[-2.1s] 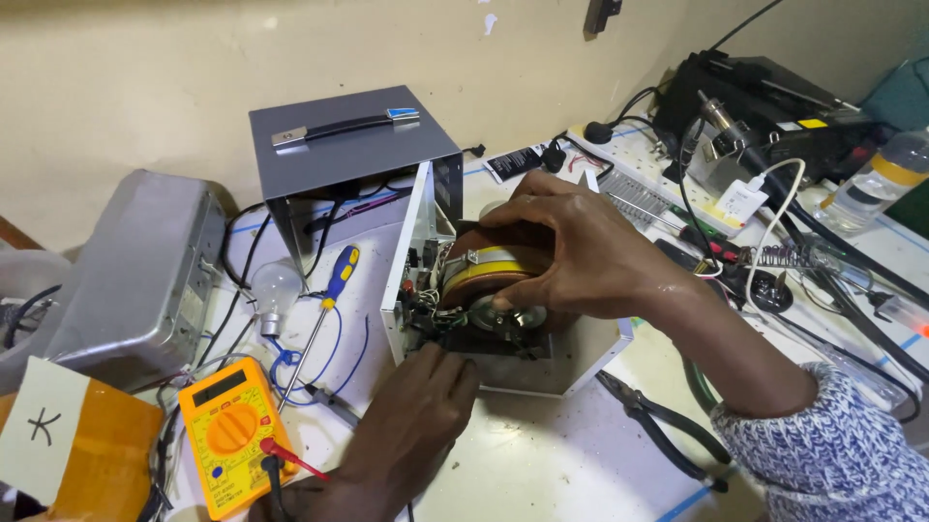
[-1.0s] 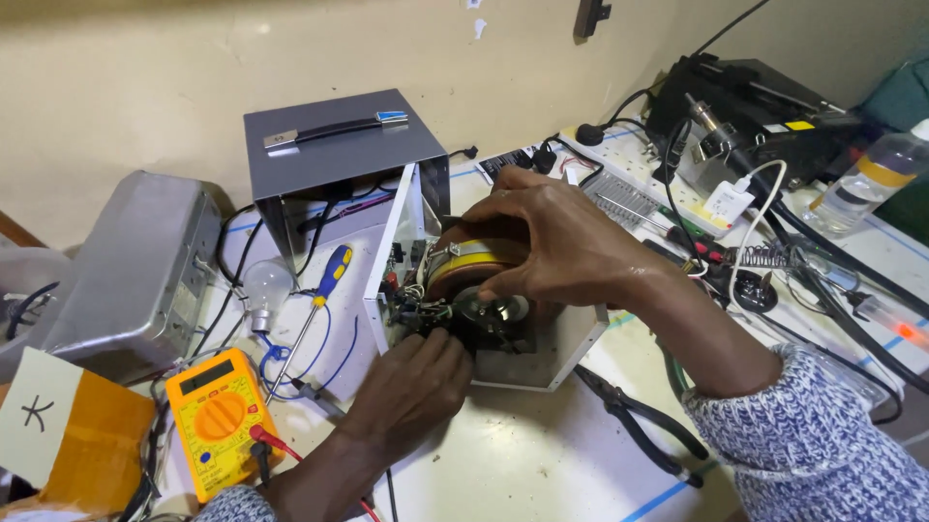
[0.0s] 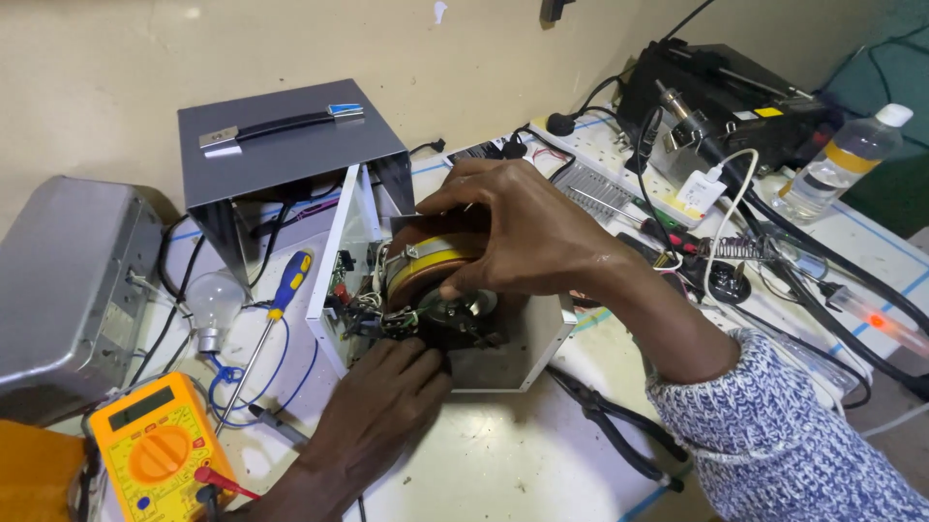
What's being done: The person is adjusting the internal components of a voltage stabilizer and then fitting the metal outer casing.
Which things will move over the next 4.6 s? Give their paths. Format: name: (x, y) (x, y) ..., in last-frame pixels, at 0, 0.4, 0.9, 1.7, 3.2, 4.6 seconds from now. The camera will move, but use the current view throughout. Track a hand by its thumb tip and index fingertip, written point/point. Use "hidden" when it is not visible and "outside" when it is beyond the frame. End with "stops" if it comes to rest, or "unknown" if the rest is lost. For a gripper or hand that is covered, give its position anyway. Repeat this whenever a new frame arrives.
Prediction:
open white voltage stabilizer chassis with copper coil: (436, 293) (436, 293) (440, 294) (437, 291) (434, 291) (444, 255)
left hand: (432, 382)/(436, 390) (430, 386)/(438, 384) (433, 385)/(437, 388) (438, 392)/(440, 383) (440, 392)/(430, 392) (459, 338)/(463, 336)
right hand: (446, 298)/(424, 214) (439, 303)/(424, 216) (448, 305)/(438, 221) (451, 303)/(431, 233) (453, 299)/(426, 240) (524, 363)/(532, 349)

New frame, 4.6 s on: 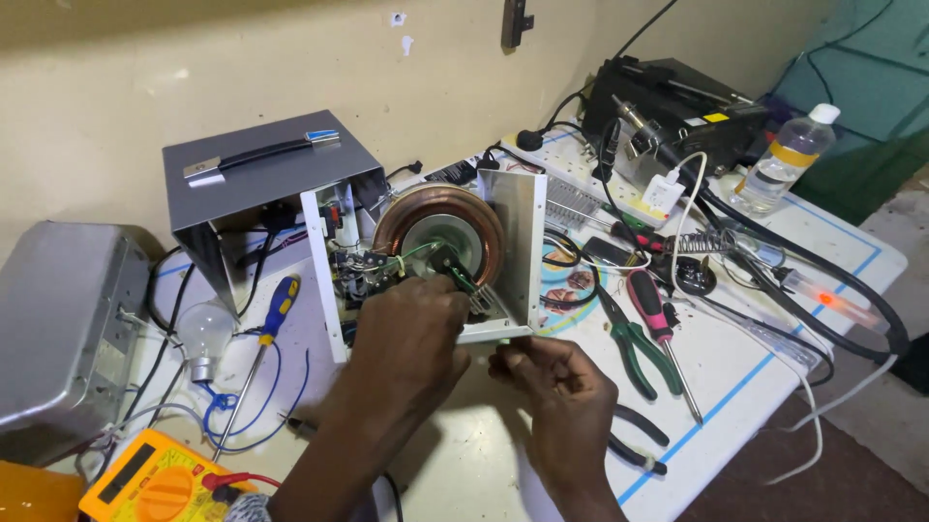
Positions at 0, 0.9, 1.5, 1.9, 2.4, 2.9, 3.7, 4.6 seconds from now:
open white voltage stabilizer chassis with copper coil: (430, 261) (436, 241) (435, 241) (437, 245) (445, 265) (445, 285) (450, 288) (458, 305)
small silver screw: (504, 342) (505, 312) hidden hidden hidden hidden (701, 269) hidden
left hand: (449, 338)/(453, 336) (456, 313)/(452, 318) (468, 318)/(462, 311) (456, 324)/(451, 335) (471, 355)/(465, 348) (482, 385)/(483, 354) (496, 398)/(488, 355) (487, 356)/(487, 395)
right hand: (511, 356)/(517, 343) (511, 341)/(523, 320) (511, 329)/(523, 315) (514, 339)/(523, 317) (513, 356)/(516, 323) (507, 367)/(511, 333) (704, 282)/(721, 264) (463, 288)/(460, 250)

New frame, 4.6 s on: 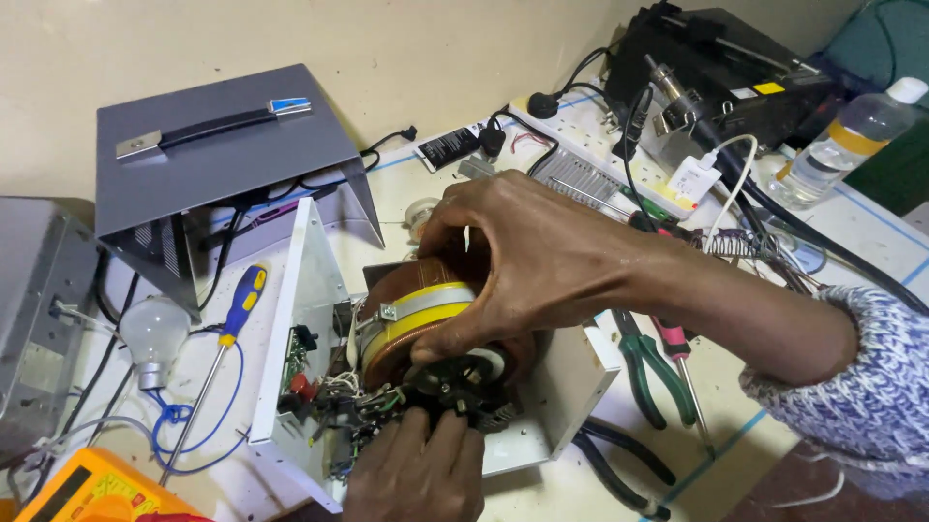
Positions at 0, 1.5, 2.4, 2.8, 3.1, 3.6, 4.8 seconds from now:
open white voltage stabilizer chassis with copper coil: (428, 355) (425, 325) (417, 317) (418, 312) (415, 311) (418, 307) (423, 295)
left hand: (461, 419)/(461, 459) (457, 443)/(457, 440) (455, 448)/(456, 414) (458, 440)/(452, 411) (464, 438)/(453, 411) (469, 436)/(461, 402) (475, 419)/(469, 378)
right hand: (428, 352)/(436, 280) (538, 446)/(543, 432) (498, 446)/(516, 364) (506, 446)/(520, 367) (496, 439)/(512, 376) (496, 418)/(507, 374) (509, 392)/(516, 357)

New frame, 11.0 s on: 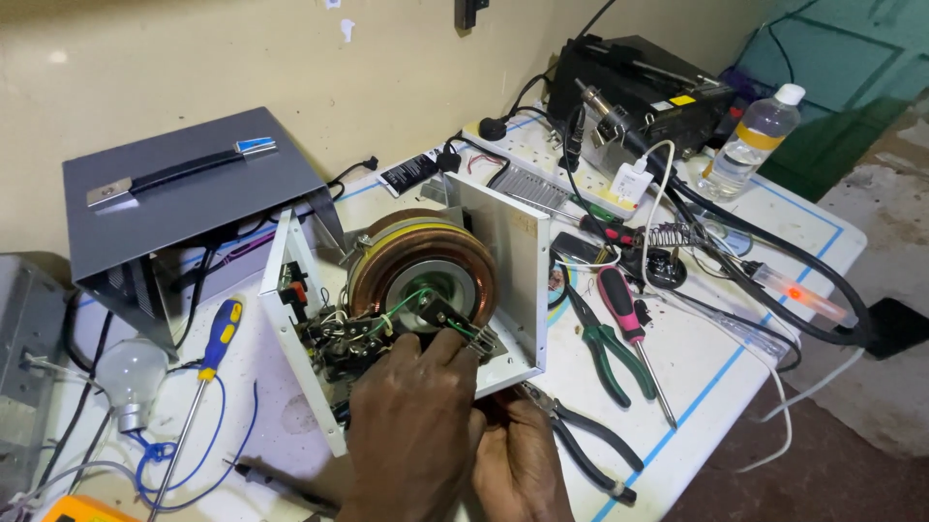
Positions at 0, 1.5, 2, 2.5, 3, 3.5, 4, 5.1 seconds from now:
open white voltage stabilizer chassis with copper coil: (411, 299) (397, 338) (403, 338) (403, 339) (403, 339) (393, 339) (407, 329) (414, 318)
small silver screw: hidden (523, 440) (507, 459) (503, 465) hidden hidden hidden hidden
left hand: (464, 402)/(465, 369) (402, 437)/(424, 407) (405, 446)/(426, 422) outside/(436, 460) (272, 521)/(307, 496) (373, 502)/(385, 428) (376, 485)/(388, 420) (383, 455)/(391, 408)
right hand: (488, 378)/(496, 352) (530, 445)/(526, 449) (514, 460)/(513, 461) (506, 475)/(508, 465) (526, 469)/(536, 445) (413, 299)/(384, 286) (394, 385)/(338, 266) (397, 362)/(345, 262)

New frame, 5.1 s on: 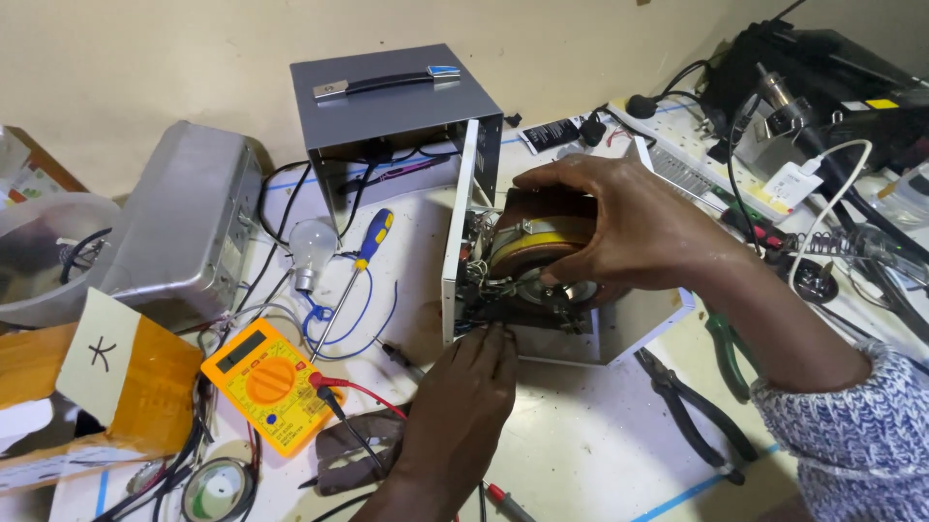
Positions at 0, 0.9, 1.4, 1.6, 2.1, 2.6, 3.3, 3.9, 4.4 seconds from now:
open white voltage stabilizer chassis with copper coil: (552, 257) (551, 252) (543, 255) (541, 260) (537, 260) (551, 264) (553, 263) (522, 277) (497, 274)
left hand: (493, 372)/(508, 334) (500, 363)/(507, 353) (499, 360)/(506, 355) (507, 355)/(498, 360) (530, 369)/(521, 367) (531, 388)/(566, 348) (527, 393)/(566, 361) (550, 381)/(565, 378) (541, 376)/(541, 348)
right hand: (549, 281)/(520, 183) (547, 285)/(515, 186) (586, 312)/(632, 201) (576, 316)/(597, 225) (657, 322)/(597, 230) (696, 308)/(620, 223) (642, 312)/(651, 337) (658, 329)/(653, 232) (627, 348)/(621, 242)

